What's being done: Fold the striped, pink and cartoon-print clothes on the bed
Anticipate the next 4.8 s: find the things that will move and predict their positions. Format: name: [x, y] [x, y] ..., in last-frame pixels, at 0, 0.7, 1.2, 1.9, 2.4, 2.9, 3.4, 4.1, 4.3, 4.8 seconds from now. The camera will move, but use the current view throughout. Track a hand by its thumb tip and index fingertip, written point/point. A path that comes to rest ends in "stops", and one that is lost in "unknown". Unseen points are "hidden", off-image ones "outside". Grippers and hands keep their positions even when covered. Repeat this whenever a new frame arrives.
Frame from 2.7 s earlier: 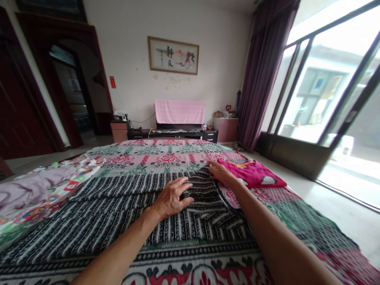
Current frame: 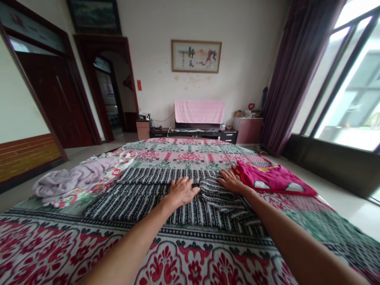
black and white striped sweater: [175, 201] [173, 200] [176, 201] [178, 198] stops
left hand: [199, 188]/[194, 183] [173, 192]/[171, 184] [172, 193]/[171, 185] [172, 193]/[172, 185] [174, 191]/[171, 185] [173, 191]/[170, 185] [159, 181]/[159, 173] [120, 183]/[113, 188] [120, 182]/[114, 190] [120, 179]/[117, 184]
right hand: [218, 179]/[218, 172] [195, 187]/[194, 180] stops

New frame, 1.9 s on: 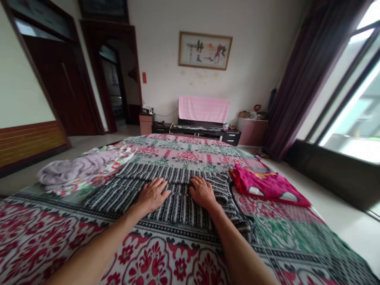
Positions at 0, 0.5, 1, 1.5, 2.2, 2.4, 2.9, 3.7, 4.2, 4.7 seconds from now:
black and white striped sweater: [173, 196] [177, 194] [172, 195] [174, 193] [174, 196] [173, 196] [175, 195] [174, 195] [172, 195] [189, 197]
left hand: [168, 191]/[168, 183] [169, 190]/[167, 184] [169, 190]/[166, 183] [156, 179]/[156, 170] [119, 177]/[111, 181] [119, 176]/[113, 183] [119, 173]/[116, 178] [117, 170]/[108, 180] [117, 173]/[116, 177] [162, 177]/[163, 179]

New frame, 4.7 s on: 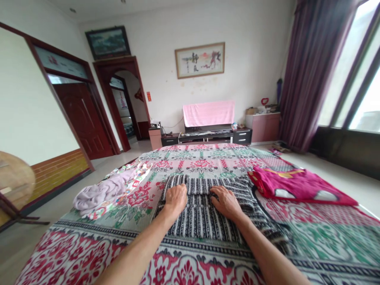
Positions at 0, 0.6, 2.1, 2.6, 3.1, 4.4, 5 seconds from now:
left hand: [181, 190]/[182, 191] [182, 190]/[182, 192] [178, 197]/[177, 190] [176, 199]/[175, 190] [168, 193]/[170, 187] [164, 192]/[163, 198] [164, 191]/[163, 195]
right hand: [214, 197]/[209, 192] [214, 197]/[209, 192] [214, 196]/[209, 191] [188, 226]/[181, 215] [185, 213]/[184, 214] [178, 231]/[176, 223] [177, 226]/[178, 231]

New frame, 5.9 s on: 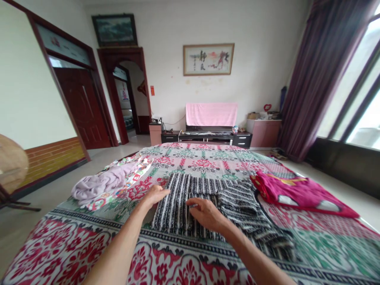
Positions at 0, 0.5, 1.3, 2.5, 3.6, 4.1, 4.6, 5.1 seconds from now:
black and white striped sweater: [214, 207] [212, 208] [215, 209] [227, 209] [228, 212] [227, 209] [227, 210] [205, 206]
left hand: [170, 192]/[163, 198] [166, 208]/[159, 209] [191, 187]/[192, 187] [207, 208]/[206, 197] [204, 192]/[203, 185] [199, 199]/[196, 190] [196, 202]/[199, 191] [179, 195]/[181, 184]
right hand: [193, 210]/[187, 206] [184, 177]/[180, 172] [197, 172]/[196, 171] [216, 193]/[211, 179] [211, 196]/[210, 186] [217, 202]/[218, 189] [214, 202]/[216, 190] [197, 200]/[201, 188]

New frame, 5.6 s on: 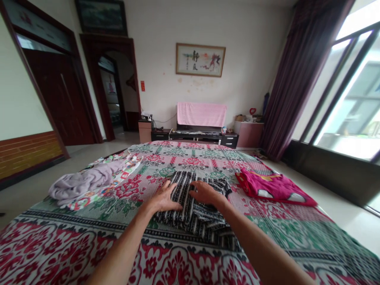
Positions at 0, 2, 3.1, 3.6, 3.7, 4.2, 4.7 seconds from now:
black and white striped sweater: [197, 206] [194, 197] [194, 200] [195, 198] [194, 196] [199, 201] [201, 205]
left hand: [179, 207]/[176, 185] [162, 205]/[177, 196] [163, 184]/[157, 191] [162, 184]/[161, 187] [164, 183]/[162, 185] [176, 204]/[178, 199] [179, 212]/[182, 210]
right hand: [191, 191]/[189, 186] [228, 185]/[222, 181] unknown

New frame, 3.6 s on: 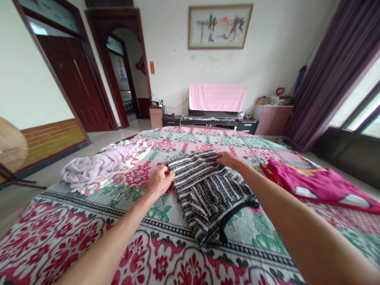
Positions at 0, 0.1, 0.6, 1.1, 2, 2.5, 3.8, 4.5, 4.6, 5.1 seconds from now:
black and white striped sweater: [211, 190] [209, 188] [217, 196] [220, 201] [222, 203] [218, 204] [205, 180] [203, 183] [202, 183] [211, 197]
left hand: [173, 173]/[172, 176] [175, 173]/[173, 174] [190, 199]/[192, 193] [193, 208]/[197, 205] [199, 217]/[200, 209] [194, 200]/[186, 200] [167, 191]/[179, 189] [175, 176]/[171, 167] [176, 179]/[173, 166] [175, 191]/[181, 177]
right hand: [217, 163]/[214, 164] [220, 162]/[215, 161] [234, 170]/[230, 166] [246, 176]/[238, 171] [241, 178]/[239, 178] [240, 184]/[242, 188] [236, 183]/[234, 184] [231, 175]/[231, 172] [230, 177]/[230, 171] [243, 186]/[236, 182]

